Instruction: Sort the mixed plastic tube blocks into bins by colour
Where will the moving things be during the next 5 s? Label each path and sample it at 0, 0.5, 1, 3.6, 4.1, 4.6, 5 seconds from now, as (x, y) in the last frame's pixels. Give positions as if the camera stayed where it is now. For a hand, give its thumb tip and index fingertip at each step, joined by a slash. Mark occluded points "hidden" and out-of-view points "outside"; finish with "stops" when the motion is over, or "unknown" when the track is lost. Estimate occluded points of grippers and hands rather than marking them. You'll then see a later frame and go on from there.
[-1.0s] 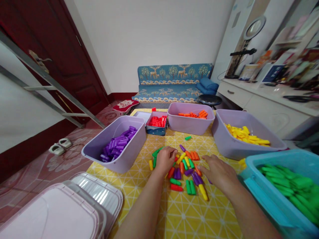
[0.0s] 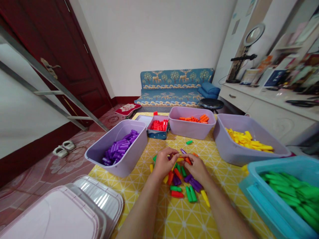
bunch of green tube blocks: (181, 169) (183, 163) (184, 158) hidden hidden hidden hidden
bunch of yellow tube blocks: hidden hidden hidden (183, 164) (183, 165) (183, 159) (190, 152)
left hand: (178, 155)/(180, 155) (177, 172)/(184, 169) (179, 159)/(182, 157) (175, 161)/(179, 157) (176, 159)/(179, 158) (178, 160)/(182, 159) (170, 146)/(170, 153)
right hand: (183, 161)/(180, 157) (188, 172)/(183, 166) (184, 162)/(183, 156) unknown

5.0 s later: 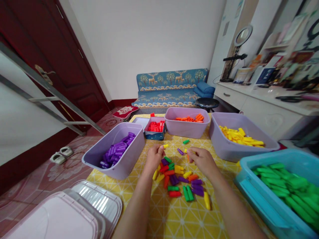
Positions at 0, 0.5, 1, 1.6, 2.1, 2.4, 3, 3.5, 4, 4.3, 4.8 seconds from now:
bunch of green tube blocks: hidden hidden hidden (171, 165) (171, 165) (170, 166) (175, 167) (178, 156) (179, 154) (246, 137) hidden
left hand: (166, 146)/(166, 153) (174, 147)/(178, 164) (176, 153)/(173, 160) (166, 159)/(168, 157) (165, 167)/(169, 157) (166, 168)/(172, 160) (173, 173)/(178, 164) (177, 158)/(176, 159) (177, 165)/(176, 164) (159, 156)/(163, 151) (164, 164)/(168, 159)
right hand: (186, 150)/(187, 159) (176, 153)/(174, 149) (182, 150)/(182, 150) (189, 151)/(187, 149) (180, 173)/(174, 158) (178, 173)/(173, 161) (180, 172)/(173, 161) (177, 162)/(175, 158) (178, 159)/(179, 160) (233, 136)/(229, 141) (263, 142)/(257, 136)

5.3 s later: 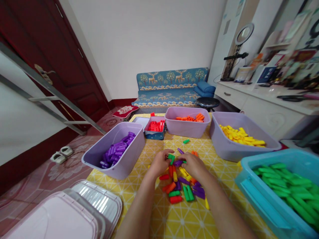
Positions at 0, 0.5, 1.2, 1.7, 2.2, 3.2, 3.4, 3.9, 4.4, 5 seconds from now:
bunch of purple tube blocks: (178, 163) (178, 163) (178, 163) (178, 163) (178, 163) hidden hidden (171, 152) (171, 155) (121, 137)
pair of green tube blocks: (171, 159) (168, 149) (170, 149) (176, 152) (179, 155) hidden hidden hidden hidden hidden
green tube block: (183, 165) (185, 167) (259, 140) hidden hidden hidden hidden hidden hidden hidden
left hand: (170, 162)/(174, 153) (172, 152)/(168, 145) (173, 151)/(171, 143) (176, 154)/(175, 146) (179, 154)/(176, 154) (182, 167)/(187, 155) (179, 162)/(187, 157) (174, 155)/(177, 148) (176, 149)/(177, 149) (124, 136)/(123, 130)
right hand: (184, 165)/(177, 160) (188, 167)/(184, 165) (254, 138)/(255, 143) (213, 134)/(207, 134) (178, 159)/(177, 157) (206, 137)/(202, 135) (184, 156)/(177, 149) (182, 149)/(183, 147) (178, 152)/(178, 146) (183, 149)/(182, 146)

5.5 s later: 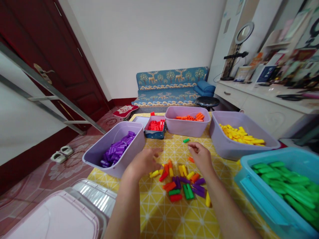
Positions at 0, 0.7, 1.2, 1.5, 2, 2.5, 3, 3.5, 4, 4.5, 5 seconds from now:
green tube block: hidden hidden hidden hidden hidden hidden (173, 153) (173, 152) (173, 152) (172, 152) (190, 148)
bunch of yellow tube blocks: (182, 171) (182, 171) (182, 171) (182, 171) (182, 171) (182, 171) (182, 171) (180, 176) (215, 131) hidden hidden
bunch of orange tube blocks: hidden (181, 162) (184, 158) (185, 156) (183, 155) (181, 155) (178, 154) stops
left hand: (162, 165)/(164, 151) (176, 163)/(181, 157) (176, 152)/(175, 150) (182, 163)/(180, 153) (176, 151)/(174, 156) (172, 156)/(170, 145) (173, 154)/(172, 151) (173, 154)/(172, 152) (172, 155)/(172, 152) (171, 156)/(173, 150) (171, 159)/(175, 155)
right hand: (190, 147)/(188, 146) (182, 170)/(175, 156) (185, 164)/(178, 149) (181, 161)/(180, 159) (178, 161)/(180, 160) (185, 163)/(183, 151) (180, 167)/(178, 167) (186, 182)/(183, 176) (213, 134)/(218, 132) (204, 137)/(201, 136) (177, 170)/(178, 168)

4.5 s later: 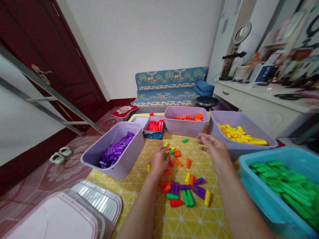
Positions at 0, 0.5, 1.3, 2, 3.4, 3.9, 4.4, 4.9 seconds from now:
green tube block: (171, 152) (189, 148) (255, 134) hidden hidden hidden hidden hidden
bunch of orange tube blocks: (177, 153) (177, 153) (177, 153) (177, 153) (182, 161) (176, 152) stops
pair of green tube blocks: (188, 198) (188, 198) (188, 198) (188, 198) (189, 183) (189, 180) stops
left hand: (169, 156)/(172, 150) (170, 159)/(174, 155) (171, 151)/(171, 150) (170, 154)/(171, 147) (182, 180)/(190, 175) (173, 157)/(176, 157) (174, 163)/(176, 151) (173, 155)/(176, 156)
right hand: (202, 137)/(200, 136) (176, 170)/(177, 168) (243, 136)/(242, 132) (253, 136)/(240, 131) (190, 168)/(184, 159) (186, 156)/(183, 154) (182, 161)/(175, 154) (177, 157)/(177, 158)

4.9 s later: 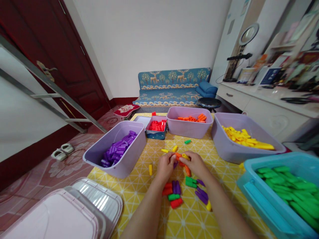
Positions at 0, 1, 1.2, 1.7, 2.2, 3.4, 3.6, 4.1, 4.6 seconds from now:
bunch of orange tube blocks: (178, 156) (189, 138) (195, 109) hidden hidden hidden hidden hidden hidden
yellow tube block: (185, 156) (192, 167) (192, 167) (190, 163) (217, 136) hidden hidden hidden hidden
yellow tube block: (165, 151) (165, 151) (165, 151) (169, 154) (172, 157) (174, 159) (178, 158) (175, 161) (178, 160)
orange tube block: hidden (183, 163) (183, 163) (183, 163) (183, 163) (183, 158) (184, 161) (188, 154) (190, 154)
orange tube block: (188, 171) (188, 171) (188, 171) (188, 171) (188, 171) (188, 171) (179, 169) (182, 167) (189, 171)
left hand: (175, 156)/(178, 157) (174, 156)/(177, 156) (173, 156)/(176, 154) (172, 159)/(174, 153) (173, 158)/(176, 153) (173, 155)/(176, 153) (179, 159)/(180, 155) (178, 162)/(180, 155) (176, 161)/(179, 155)
right hand: (179, 158)/(180, 159) (191, 147)/(189, 142) (195, 143)/(195, 137) (191, 168)/(191, 167) (216, 137)/(223, 130) (183, 161)/(182, 163) (182, 164)/(180, 162) (186, 156)/(183, 153) (189, 157)/(187, 153)

